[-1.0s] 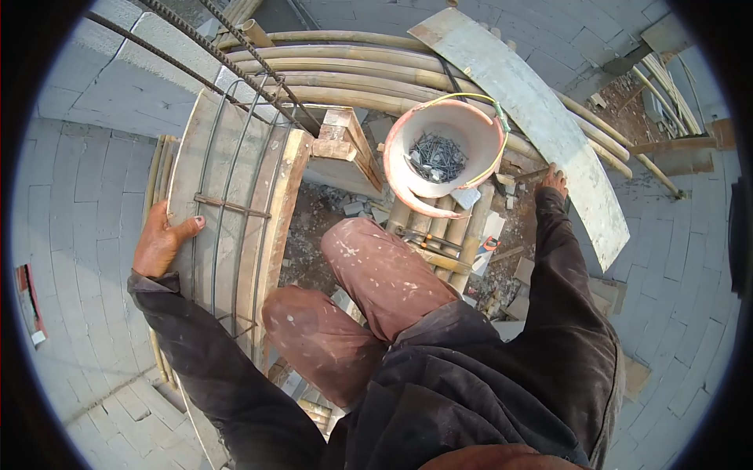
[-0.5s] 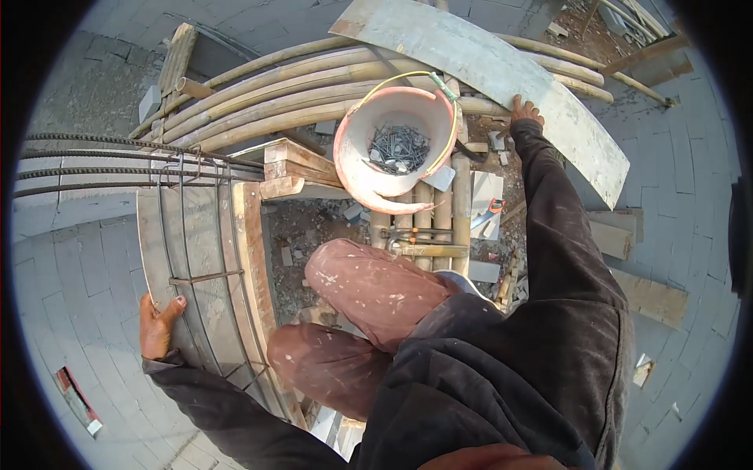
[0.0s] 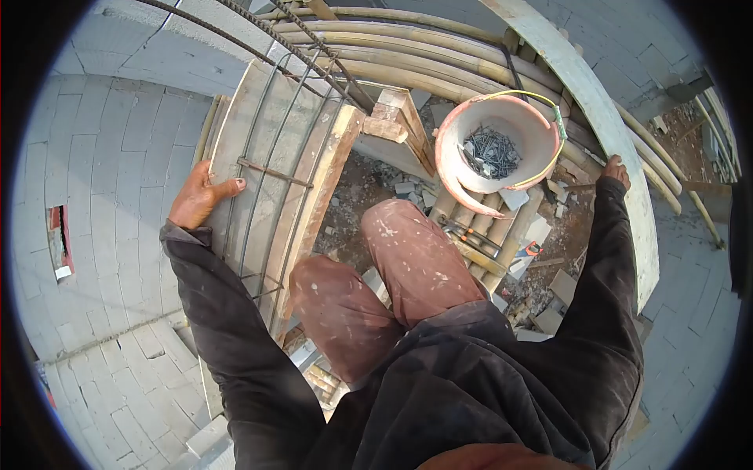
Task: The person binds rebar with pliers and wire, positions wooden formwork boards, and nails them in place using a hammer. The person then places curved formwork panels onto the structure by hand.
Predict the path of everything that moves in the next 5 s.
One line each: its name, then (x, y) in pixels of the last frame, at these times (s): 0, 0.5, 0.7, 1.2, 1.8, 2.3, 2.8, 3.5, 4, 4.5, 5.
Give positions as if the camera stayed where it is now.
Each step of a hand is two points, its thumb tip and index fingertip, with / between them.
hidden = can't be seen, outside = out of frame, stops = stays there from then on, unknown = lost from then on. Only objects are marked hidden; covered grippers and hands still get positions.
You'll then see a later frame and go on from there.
long grey cement-stained formwork panel: (592, 106) (621, 99) (633, 130) (672, 92) (582, 21) (290, 67) (159, 304) (156, 365) (184, 414) (207, 390) (203, 358)
left hand: (241, 178)/(232, 162) (237, 180)/(235, 165) (239, 182)/(236, 165) (235, 186)/(233, 168) (236, 179)/(231, 160) (117, 295)/(133, 266) (166, 409)/(152, 389) (158, 457)/(159, 444) (204, 420)/(192, 428) (194, 429)/(181, 428) outside
right hand: (612, 165)/(617, 156) (655, 140)/(660, 135) (674, 140)/(678, 138) unknown

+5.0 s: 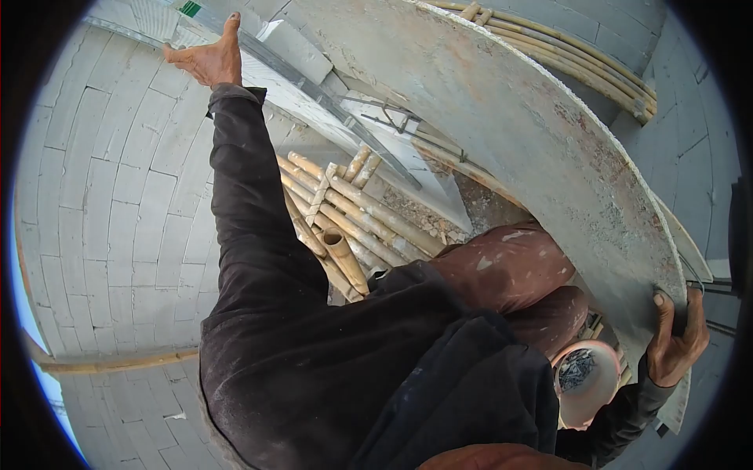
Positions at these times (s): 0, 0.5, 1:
long grey cement-stained formwork panel: (518, 123) (491, 115) (481, 113)
left hand: (232, 14)/(173, 40) (254, 26)/(242, 28) (252, 29)/(241, 31)
right hand: (667, 295)/(680, 281) (663, 238)/(681, 223) (657, 240)/(675, 218)

